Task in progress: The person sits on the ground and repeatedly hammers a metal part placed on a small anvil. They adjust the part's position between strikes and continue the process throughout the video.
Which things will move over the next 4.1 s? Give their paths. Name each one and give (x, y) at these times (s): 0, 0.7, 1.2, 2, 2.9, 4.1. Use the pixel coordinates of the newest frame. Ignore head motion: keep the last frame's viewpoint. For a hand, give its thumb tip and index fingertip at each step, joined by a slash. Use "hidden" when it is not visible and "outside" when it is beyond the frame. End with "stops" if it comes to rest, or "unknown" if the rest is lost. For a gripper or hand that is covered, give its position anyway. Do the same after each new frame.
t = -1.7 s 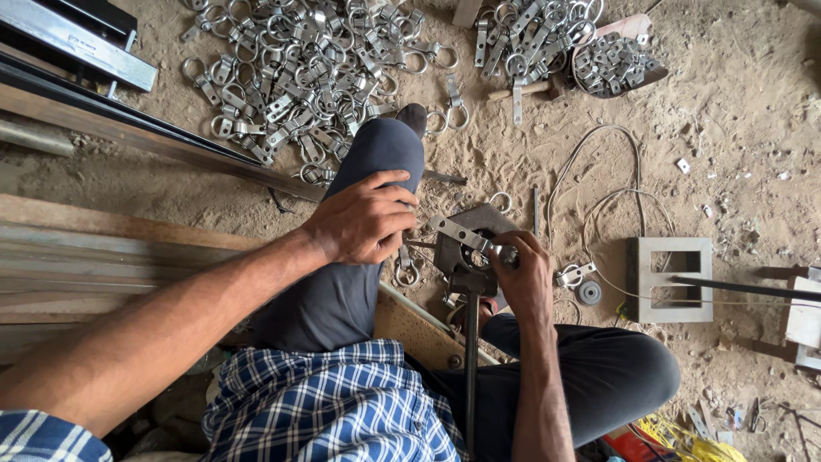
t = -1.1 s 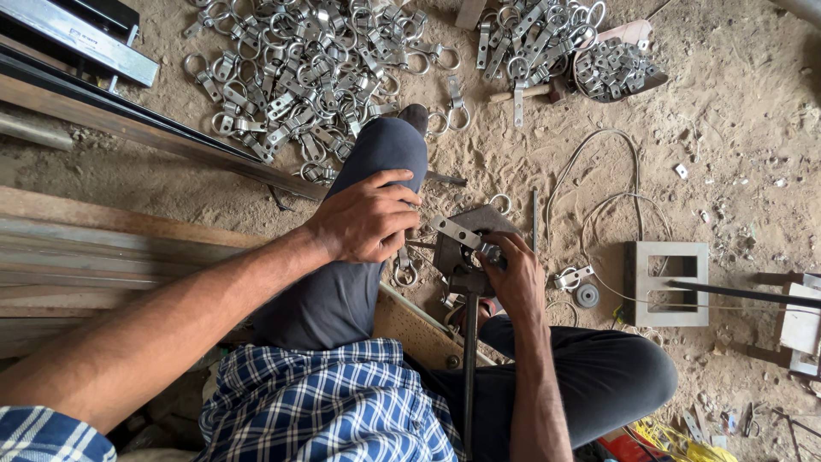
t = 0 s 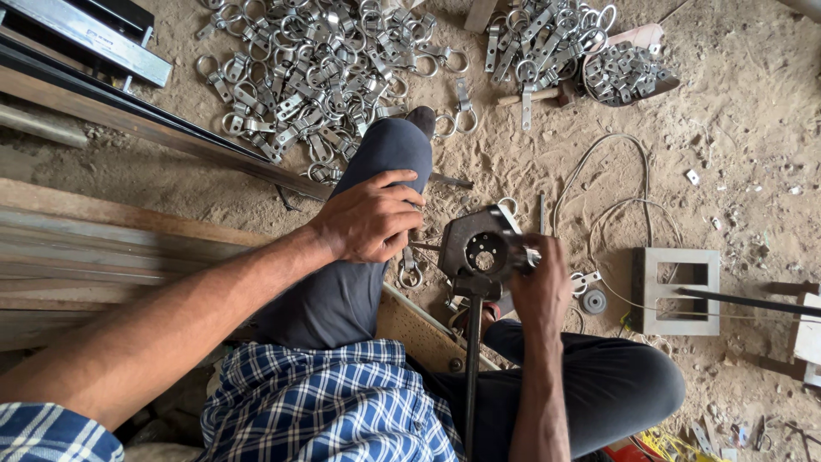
steel punch with mushroomed head: (527, 261) (536, 282) (520, 323) (545, 254) (538, 248) (532, 245)
flat metal bracket with ring: (512, 231) (522, 237) (497, 240) (489, 239) (490, 238) (484, 233)
left hand: (408, 229)/(410, 227) (493, 260)/(518, 209) (470, 248)/(484, 216) (453, 234)/(481, 221) (460, 244)/(487, 217) (531, 263)/(538, 242)
right hand: (516, 251)/(530, 243) (534, 246)/(533, 251) (546, 276)/(536, 271) (546, 249)/(566, 238) (542, 241)/(563, 226) (454, 333)/(468, 317)

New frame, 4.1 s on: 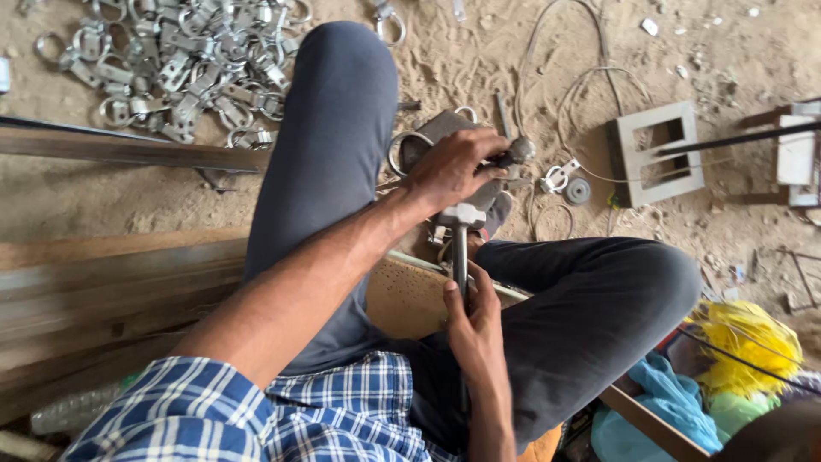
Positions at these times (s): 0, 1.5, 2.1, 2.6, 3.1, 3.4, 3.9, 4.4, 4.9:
steel hammer with dark handle: (460, 280) (544, 309) (541, 308) (542, 308) (546, 308) (549, 305) (546, 305) (534, 309) (783, 361)
steel punch with mushroomed head: (503, 157) (485, 148) (498, 150) (488, 156) (473, 134) (479, 139) (493, 157) (499, 157) (494, 167)
left hand: (507, 177)/(509, 151) (497, 164)/(488, 155) (507, 167)/(502, 150) (501, 171)/(493, 162) (488, 152)/(483, 144) (495, 156)/(489, 150) (505, 171)/(505, 152) (508, 174)/(501, 159) (501, 182)/(502, 164)
right hand: (446, 278)/(457, 257) (569, 302)/(533, 293) (567, 301)/(534, 292) (566, 299)/(533, 291) (572, 300)/(539, 290) (576, 297)/(543, 286) (579, 296)/(540, 287) (566, 298)/(523, 294) (785, 399)/(698, 328)

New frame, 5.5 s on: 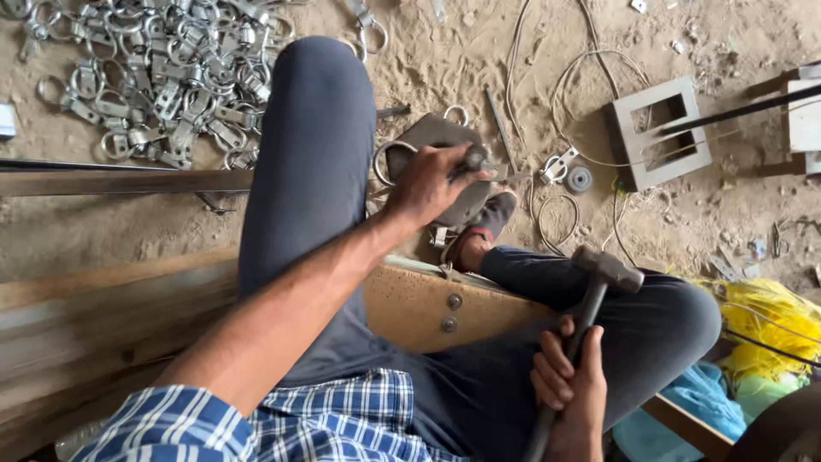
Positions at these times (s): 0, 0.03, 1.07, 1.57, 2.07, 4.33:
steel hammer with dark handle: (580, 331) (584, 330) (572, 308) (534, 296) (526, 225) (530, 231)
steel punch with mushroomed head: (468, 163) (468, 158) (490, 156) (495, 164) stops
left hand: (488, 167)/(481, 156) (486, 167)/(479, 153) (500, 169)/(495, 154) (501, 180)/(500, 161) (496, 177)/(495, 161) (493, 180)/(487, 179)
right hand: (603, 321)/(568, 326) (609, 320)/(575, 325) (595, 301)/(555, 307) (549, 294)/(519, 306) (538, 245)/(533, 270) (513, 240)/(523, 242)

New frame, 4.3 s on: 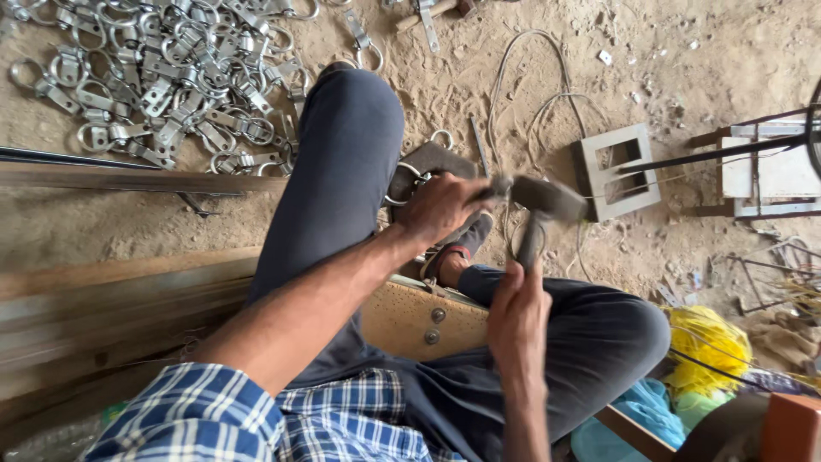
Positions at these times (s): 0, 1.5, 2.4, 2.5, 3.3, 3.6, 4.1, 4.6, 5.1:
steel hammer with dark handle: (526, 257) (535, 349) (529, 336) (531, 336) (744, 352) (544, 278) (563, 377) (562, 371) (561, 368)
steel punch with mushroomed head: (488, 191) (497, 194) (480, 178) (484, 183) (499, 198) (499, 194) (488, 175) (478, 176) (482, 182)
left hand: (489, 206)/(482, 204) (502, 208)/(495, 196) (493, 197)/(483, 188) (497, 200)/(485, 192) (503, 210)/(500, 198) (501, 208)/(500, 191) (499, 193)/(486, 189) stops
right hand: (511, 264)/(518, 266) (551, 351)/(516, 359) (544, 337)/(511, 346) (545, 337)/(513, 347) (695, 341)/(661, 326) (532, 302)/(516, 311) (574, 384)/(535, 385) (577, 376)/(534, 380) (577, 375)/(535, 380)

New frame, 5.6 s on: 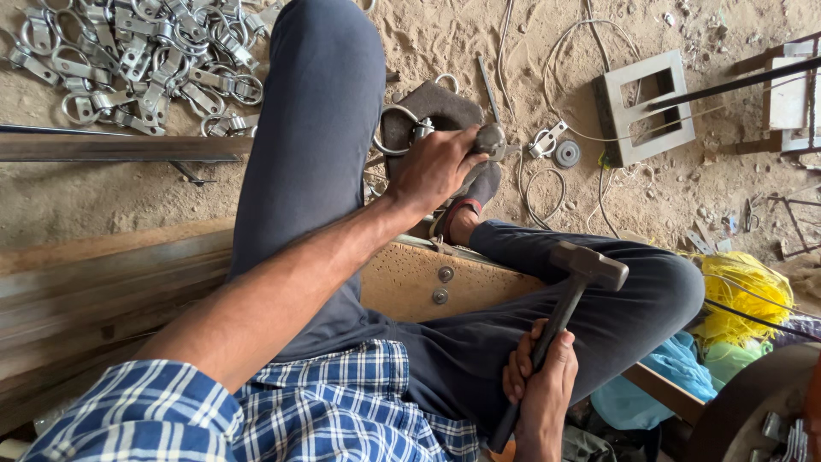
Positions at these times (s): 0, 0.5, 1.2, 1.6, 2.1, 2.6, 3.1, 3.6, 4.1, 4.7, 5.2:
steel hammer with dark handle: (558, 321) (556, 321) (554, 320) (527, 302) (531, 223) (578, 333) (570, 317) (565, 314) (747, 403) (583, 340) (582, 329)
steel punch with mushroomed head: (482, 144) (464, 128) (487, 141) (495, 146) (486, 146) (456, 124) (458, 132) (486, 141) (497, 152) (467, 132) (463, 135)
left hand: (485, 153)/(478, 145) (481, 144)/(478, 135) (494, 155)/(496, 138) (497, 162)/(496, 140) (488, 160)/(488, 154) (475, 139)/(472, 127) (477, 149)/(475, 136) (488, 151)/(479, 143) (494, 158)/(492, 146) (482, 146)/(472, 140) (478, 152)/(478, 138)
right hand: (573, 329)/(530, 335) (575, 328)/(530, 334) (574, 327)/(528, 336) (525, 307)/(506, 328) (512, 229)/(507, 236) (586, 342)/(547, 344) (578, 325)/(538, 329) (577, 325)/(535, 329) (585, 292)/(587, 285) (606, 352)/(558, 348) (581, 336)/(549, 345)

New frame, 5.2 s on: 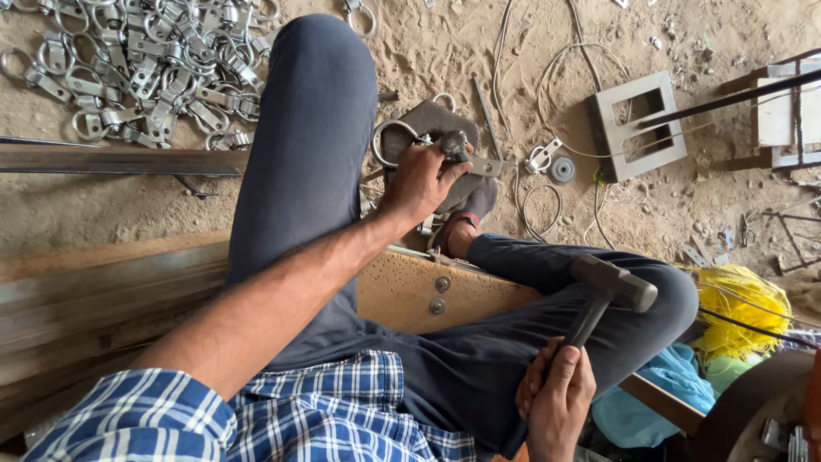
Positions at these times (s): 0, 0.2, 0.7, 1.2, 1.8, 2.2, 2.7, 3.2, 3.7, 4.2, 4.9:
steel hammer with dark handle: (576, 338) (573, 333) (539, 307) (620, 272) (563, 343) (556, 339) (549, 335) (698, 309) (565, 301) (590, 359) (588, 365)
steel punch with mushroomed head: (455, 149) (458, 152) (489, 158) (489, 158) (453, 133) (453, 144) (469, 157) (482, 160) (475, 170) (455, 140) (468, 153)
left hand: (470, 165)/(470, 152) (477, 169)/(473, 157) (491, 175)/(489, 160) (488, 174)/(488, 151) (465, 147)/(464, 148) (474, 160)/(472, 147) (479, 171)/(477, 159) (484, 176)/(488, 151) (481, 186)/(475, 172) (470, 156)/(464, 148) (478, 167)/(471, 162)
right hand: (574, 344)/(544, 354) (573, 341)/(541, 351) (537, 313)/(510, 330) (531, 268)/(523, 274) (575, 358)/(531, 358) (567, 354)/(524, 356) (559, 350)/(517, 353) (572, 313)/(553, 322) (568, 301)/(543, 312) (610, 374)/(560, 371) (621, 390)/(561, 377)

